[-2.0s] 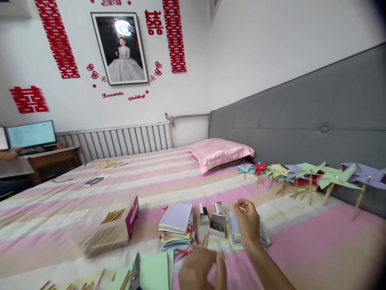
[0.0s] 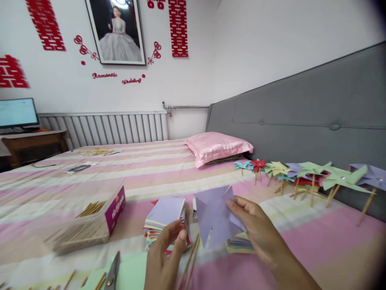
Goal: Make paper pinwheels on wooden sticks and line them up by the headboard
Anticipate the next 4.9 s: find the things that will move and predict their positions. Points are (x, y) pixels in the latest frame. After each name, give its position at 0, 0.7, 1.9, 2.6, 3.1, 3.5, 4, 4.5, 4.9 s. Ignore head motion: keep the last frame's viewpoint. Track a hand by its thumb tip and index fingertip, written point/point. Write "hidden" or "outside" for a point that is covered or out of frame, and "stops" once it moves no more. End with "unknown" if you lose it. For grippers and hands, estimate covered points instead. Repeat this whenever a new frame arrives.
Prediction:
purple pinwheel paper: (215, 216) (196, 256) (200, 261) (192, 252) (193, 258) (195, 259) (197, 258) (201, 258) (203, 258)
left hand: (184, 231)/(184, 224) (190, 235)/(198, 237) (194, 236)/(204, 246) (185, 230)/(188, 229) (186, 231)/(195, 247) (191, 234)/(198, 251) (193, 237)/(202, 251) (204, 255)/(205, 249) (204, 253)/(204, 251)
right hand: (227, 200)/(219, 200) (198, 230)/(197, 229) (199, 232)/(201, 232) (215, 223)/(207, 217) (212, 264)/(207, 262) (208, 260)/(209, 262) (209, 254)/(213, 257) stops

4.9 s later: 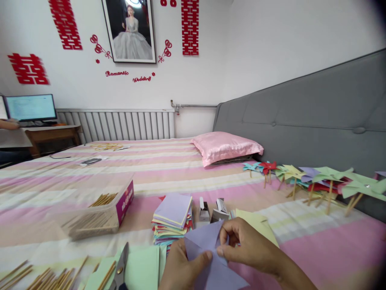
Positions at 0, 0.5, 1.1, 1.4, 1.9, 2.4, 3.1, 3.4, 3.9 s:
purple pinwheel paper: (212, 255) (207, 246) (213, 247) (208, 246) (189, 231) (195, 233) stops
left hand: (213, 250)/(212, 248) (210, 240)/(207, 234) (214, 244)/(214, 241) (209, 240)/(208, 241) (189, 228)/(186, 221) (195, 229)/(195, 233) (201, 230)/(200, 238) (200, 231)/(199, 238) (199, 229)/(198, 226)
right hand: (220, 251)/(223, 253) (212, 242)/(209, 210) (217, 244)/(210, 205) (213, 240)/(209, 203) (212, 247)/(202, 239) (203, 239)/(207, 246) (201, 231)/(209, 238) (200, 232)/(210, 239) (202, 228)/(210, 201)

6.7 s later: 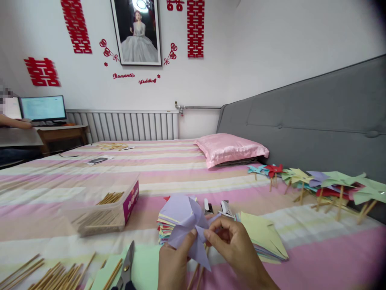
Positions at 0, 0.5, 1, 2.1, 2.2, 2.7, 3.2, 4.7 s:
purple pinwheel paper: (195, 231) (199, 230) (196, 231) (215, 252) (215, 253) (211, 250) (206, 245) (195, 228)
left hand: (196, 229)/(196, 226) (202, 230)/(201, 229) (198, 228)/(197, 226) (215, 249)/(210, 258) (215, 252)/(209, 261) (212, 247)/(210, 254) (207, 239)/(205, 244) (200, 230)/(200, 234)
right hand: (203, 231)/(208, 239) (204, 230)/(211, 238) (205, 232)/(214, 220) (215, 251)/(210, 216) (216, 253)/(210, 216) (217, 248)/(210, 214) (219, 220)/(220, 204) (201, 230)/(202, 239)

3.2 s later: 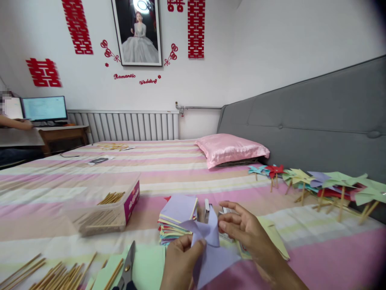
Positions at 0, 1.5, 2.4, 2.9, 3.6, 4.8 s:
purple pinwheel paper: (207, 245) (197, 228) (199, 227) (197, 228) (197, 232) (197, 232)
left hand: (208, 239)/(206, 244) (201, 230)/(201, 234) (202, 231)/(201, 246) (199, 231)/(200, 238) (199, 232)/(198, 240) (201, 231)/(199, 242)
right hand: (220, 220)/(221, 204) (202, 230)/(204, 239) (202, 230)/(207, 246) (201, 233)/(204, 245) (231, 227)/(222, 227) (231, 227)/(228, 232)

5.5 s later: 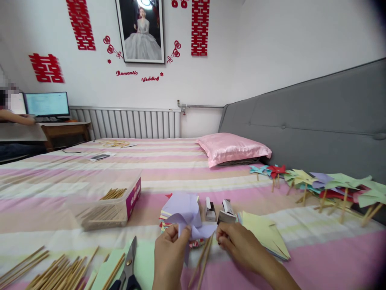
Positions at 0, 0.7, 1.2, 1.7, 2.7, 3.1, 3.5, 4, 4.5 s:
purple pinwheel paper: (189, 226) (191, 227) (190, 227) (192, 227) (203, 229) stops
small metal pin: hidden hidden (224, 254) (219, 250) (207, 239) (208, 238) stops
left hand: (194, 225)/(193, 230) (195, 226)/(194, 232) (196, 226)/(195, 230) (198, 226)/(197, 231) (208, 233)/(208, 240) (208, 232)/(208, 240) (209, 233)/(212, 239) (210, 233)/(212, 238) (210, 231)/(213, 234)
right hand: (225, 238)/(221, 244) (226, 253)/(219, 255) (234, 253)/(219, 252) (231, 253)/(224, 257) (209, 239)/(207, 240) (211, 238)/(210, 244) (211, 237)/(211, 245) (211, 237)/(213, 244) (209, 232)/(207, 212)

